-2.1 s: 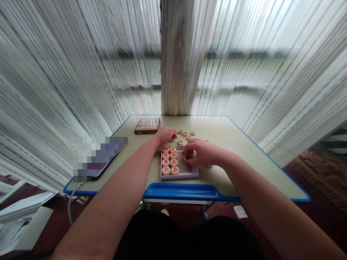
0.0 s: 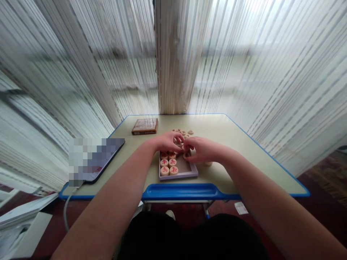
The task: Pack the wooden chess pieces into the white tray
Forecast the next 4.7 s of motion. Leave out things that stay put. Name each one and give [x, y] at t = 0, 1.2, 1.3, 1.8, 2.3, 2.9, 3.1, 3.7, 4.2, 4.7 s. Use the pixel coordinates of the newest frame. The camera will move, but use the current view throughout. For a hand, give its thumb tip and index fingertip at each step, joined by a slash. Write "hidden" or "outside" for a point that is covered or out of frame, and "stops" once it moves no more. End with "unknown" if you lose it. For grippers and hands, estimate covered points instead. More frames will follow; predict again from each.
round wooden chess piece with dark character: hidden [208, 161] [208, 161] [208, 161] [208, 161] [208, 161] [208, 161] [208, 161] [209, 163] [198, 151]
round wooden chess piece with dark character: hidden hidden hidden hidden hidden [188, 140] [190, 141] [194, 144] [194, 146] hidden
left hand: [182, 151]/[184, 143] [183, 145]/[184, 142] [182, 144]/[184, 142] [177, 141]/[184, 141] [178, 141]/[185, 143] [181, 139]/[184, 140] stops
right hand: [189, 158]/[186, 153] [192, 133]/[192, 129] [188, 136]/[187, 130] [198, 128]/[196, 131] [194, 141]/[191, 137] [193, 142]/[185, 139] [196, 142]/[186, 139] [194, 149]/[193, 143] [208, 161]/[203, 150] [194, 152]/[195, 146]

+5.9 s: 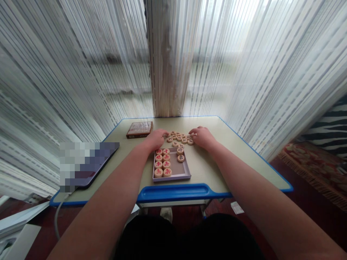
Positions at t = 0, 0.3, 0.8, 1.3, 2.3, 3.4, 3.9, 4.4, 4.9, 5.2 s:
round wooden chess piece with dark character: hidden [194, 134] [195, 129] [192, 129] [179, 133] [181, 157] stops
left hand: [161, 137]/[169, 135] [160, 137]/[168, 134] [160, 136]/[168, 133] [161, 136]/[167, 136] [179, 136]/[177, 133] [169, 137]/[174, 138] [169, 137]/[173, 138] [169, 137]/[173, 139] [166, 140]/[174, 139] [167, 141]/[175, 140]
right hand: [193, 135]/[189, 134] [192, 134]/[190, 133] [194, 129]/[192, 127] [192, 130]/[188, 127] [179, 135]/[180, 129] [185, 160]/[180, 157] [184, 160]/[179, 157] [183, 159]/[177, 159] [195, 134]/[190, 134] [190, 135]/[189, 135]

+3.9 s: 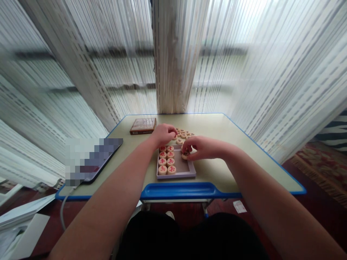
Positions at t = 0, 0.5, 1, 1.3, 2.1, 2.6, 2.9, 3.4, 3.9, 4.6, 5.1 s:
round wooden chess piece with dark character: hidden hidden [193, 135] [194, 135] [190, 129] [185, 128] [185, 128] [184, 129] [183, 131] [187, 131] [187, 162]
left hand: [173, 134]/[178, 135] [173, 134]/[177, 136] [171, 137]/[178, 136] [171, 138]/[180, 137] [175, 135]/[179, 135] [185, 132]/[184, 126] [183, 132]/[184, 126] [186, 133]/[184, 127] [185, 134]/[185, 129] [186, 134]/[184, 121] [185, 128]/[183, 124]
right hand: [189, 158]/[184, 155] [188, 157]/[182, 156] [200, 131]/[195, 131] [195, 133]/[193, 132] [190, 129]/[192, 128] [187, 129]/[189, 125] [184, 131]/[186, 127] [184, 129]/[185, 128] [184, 133]/[185, 131] [185, 134]/[187, 129] [192, 168]/[186, 159]

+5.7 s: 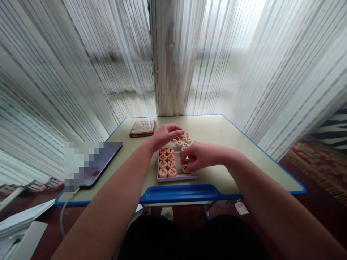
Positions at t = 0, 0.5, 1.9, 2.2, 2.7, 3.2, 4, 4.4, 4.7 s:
round wooden chess piece with dark character: hidden hidden hidden hidden [190, 140] [186, 164] stops
left hand: [186, 131]/[184, 132] [186, 132]/[184, 135] [188, 135]/[184, 138] [187, 136]/[184, 137] [182, 141]/[183, 138] [181, 141]/[183, 139] [180, 142]/[182, 141] stops
right hand: [188, 171]/[184, 167] [188, 168]/[186, 167] [189, 166]/[184, 167] [190, 163]/[184, 166] [191, 142]/[186, 143] [188, 166]/[183, 165] [189, 164]/[183, 162] [190, 167]/[184, 168] [189, 160]/[184, 160]

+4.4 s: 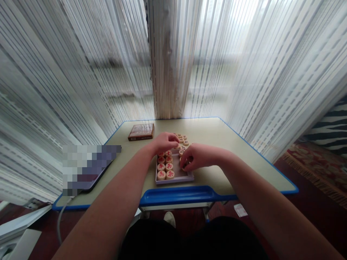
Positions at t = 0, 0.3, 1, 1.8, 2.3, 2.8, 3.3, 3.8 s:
right hand: [188, 169]/[182, 170] [186, 162]/[181, 162] [187, 162]/[179, 159] [186, 161]/[181, 159] [184, 158]/[181, 156] [192, 144]/[190, 143] [190, 144]/[187, 140] [187, 139]/[188, 140]

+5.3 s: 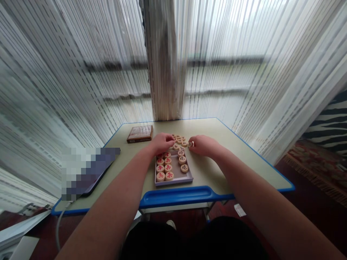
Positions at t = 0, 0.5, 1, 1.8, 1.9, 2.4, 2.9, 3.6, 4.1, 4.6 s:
bunch of round wooden chess pieces: [179, 141] [179, 141] [179, 141] [173, 142] [174, 142] [172, 142] [173, 141] [173, 140] [176, 142] [177, 142]
left hand: [174, 142]/[174, 143] [174, 142]/[174, 143] [168, 141]/[171, 137] [163, 141]/[169, 138] [164, 142]/[169, 138] [170, 143]/[172, 138] [168, 139]/[169, 136] [173, 142]/[172, 133] [172, 136]/[175, 137] [171, 134]/[173, 139]
right hand: [191, 147]/[189, 144] [191, 145]/[190, 142] [189, 144]/[186, 136] [181, 143]/[176, 140] [181, 144]/[176, 140] [180, 143]/[175, 139] [185, 140]/[180, 136] [180, 142]/[177, 140] [182, 139]/[179, 138] [184, 138]/[180, 137]

